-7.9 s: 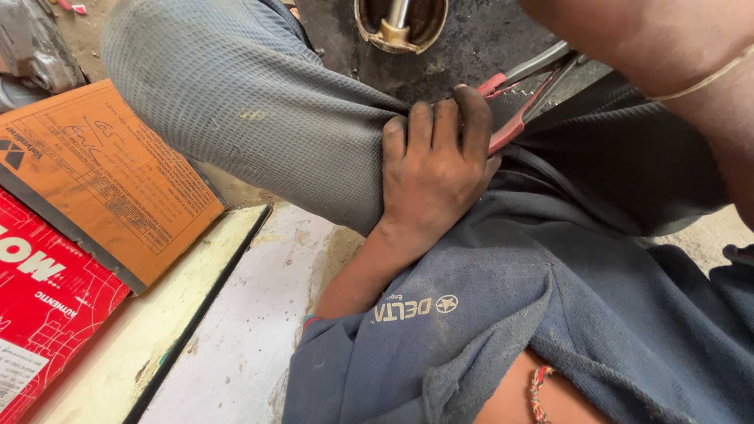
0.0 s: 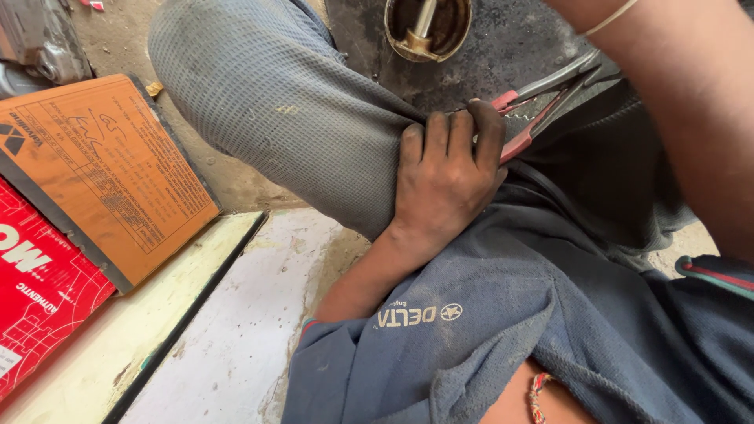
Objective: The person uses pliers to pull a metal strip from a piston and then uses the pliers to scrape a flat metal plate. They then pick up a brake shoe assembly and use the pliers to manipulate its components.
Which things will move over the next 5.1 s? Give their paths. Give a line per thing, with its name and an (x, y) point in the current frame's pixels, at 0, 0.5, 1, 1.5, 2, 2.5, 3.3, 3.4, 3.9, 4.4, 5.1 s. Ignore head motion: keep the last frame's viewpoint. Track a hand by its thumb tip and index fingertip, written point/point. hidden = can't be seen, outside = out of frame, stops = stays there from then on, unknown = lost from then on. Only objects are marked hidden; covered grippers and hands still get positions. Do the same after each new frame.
red-handled pliers: (556, 94) (483, 98) (417, 38) (587, 44) (572, 40) (577, 38) (611, 6) (614, 8) (563, 68) (577, 40) (579, 35)
left hand: (489, 145)/(476, 109) (473, 173)/(438, 124) (440, 138)/(382, 102) (542, 122)/(526, 39) (518, 132)/(507, 46) (517, 138)/(506, 51) (523, 133)/(508, 48) (524, 132)/(509, 47) (525, 130)/(514, 46) (521, 134)/(507, 53) (519, 137)/(504, 53)

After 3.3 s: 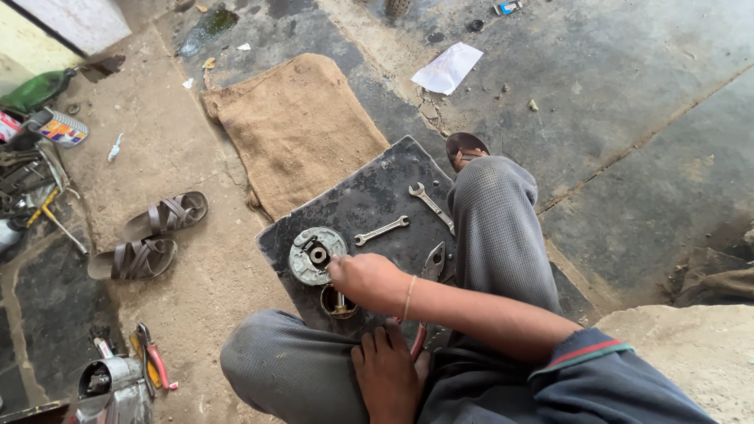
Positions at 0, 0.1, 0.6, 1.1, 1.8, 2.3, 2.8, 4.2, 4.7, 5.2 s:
red-handled pliers: (428, 280) (429, 281) (421, 317) (419, 302) (418, 300) (416, 306) stops
right hand: (344, 280)/(343, 270) (348, 282)/(343, 265) (382, 301)/(371, 286) (373, 269)/(380, 266) (368, 261)/(390, 271) (361, 265)/(368, 266) (370, 255)/(373, 285) (363, 253)/(377, 274) (368, 243)/(374, 271) (362, 255)/(362, 273)

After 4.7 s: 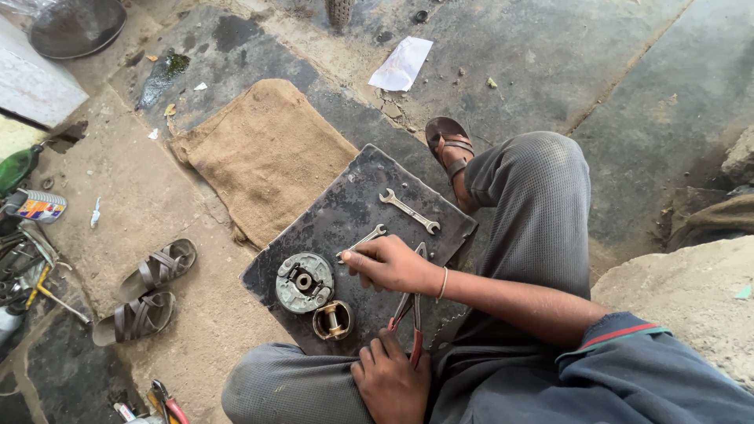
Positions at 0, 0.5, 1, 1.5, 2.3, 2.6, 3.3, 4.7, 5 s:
red-handled pliers: (412, 300) (411, 302) (412, 298) (412, 297) (411, 299) (410, 298) (409, 297) (411, 275) (414, 278)
small flat metal blade: hidden hidden hidden hidden (351, 267) (348, 258) (352, 277) (432, 210) (437, 252)
left hand: (425, 356)/(381, 327) (424, 355)/(382, 328) (423, 354)/(383, 326) (423, 351)/(383, 327) (424, 353)/(381, 326) (422, 351)/(380, 326) (423, 354)/(380, 325) (419, 331)/(381, 313) (418, 333)/(380, 317)
right hand: (346, 252)/(360, 278) (343, 265)/(348, 282) (342, 256)/(366, 289) (343, 249)/(363, 289) (342, 256)/(357, 283) (341, 264)/(346, 270) (341, 268)/(357, 276) (428, 220)/(422, 220) (439, 252)/(436, 250)

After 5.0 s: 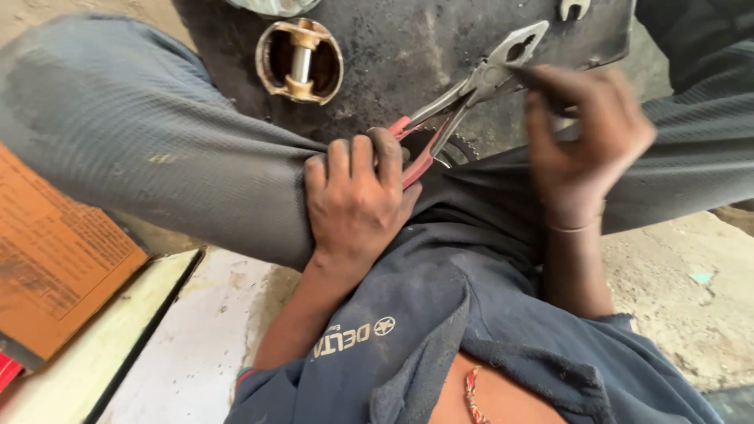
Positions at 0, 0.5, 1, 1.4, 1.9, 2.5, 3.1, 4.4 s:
red-handled pliers: (459, 102) (450, 112) (452, 111) (451, 111) (454, 108) (452, 108) (458, 114) (454, 119)
small flat metal blade: (536, 85) (520, 84) (543, 92) (541, 65) (500, 90) (546, 89) (560, 72) (531, 87)
left hand: (411, 178)/(379, 133) (407, 186)/(376, 141) (411, 186)/(379, 143) (412, 184)/(379, 144) (413, 187)/(379, 143) (415, 187)/(381, 143) stops
right hand: (536, 86)/(540, 81) (517, 101)/(513, 90) (531, 88)/(525, 75) (538, 87)/(522, 79) (539, 90)/(524, 78) (558, 92)/(560, 93) (559, 82)/(564, 79) (535, 92)/(541, 91)

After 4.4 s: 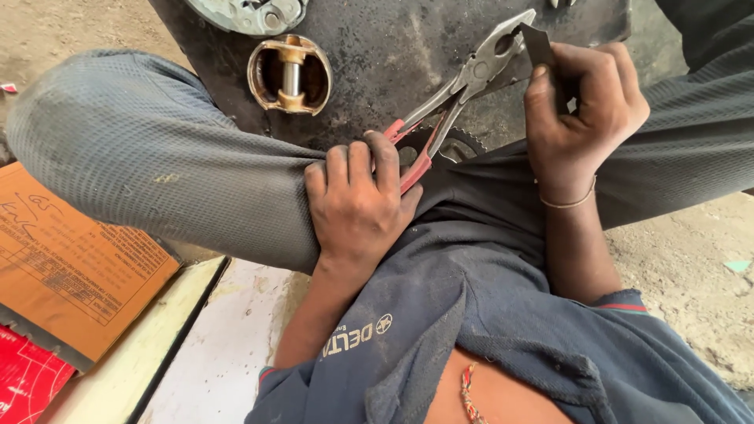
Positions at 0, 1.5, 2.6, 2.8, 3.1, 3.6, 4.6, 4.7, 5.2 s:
small flat metal blade: (541, 54) (560, 48) (555, 49) (554, 52) (555, 53) (564, 55) (554, 67) (581, 69) (544, 66)
right hand: (545, 59)/(552, 58) (565, 58)/(569, 48) (561, 56)/(566, 41) (560, 58)/(564, 43) (559, 60)/(564, 49) (563, 58)/(568, 55) (572, 61)/(568, 52) (570, 65)/(568, 53) (564, 69)/(563, 55)

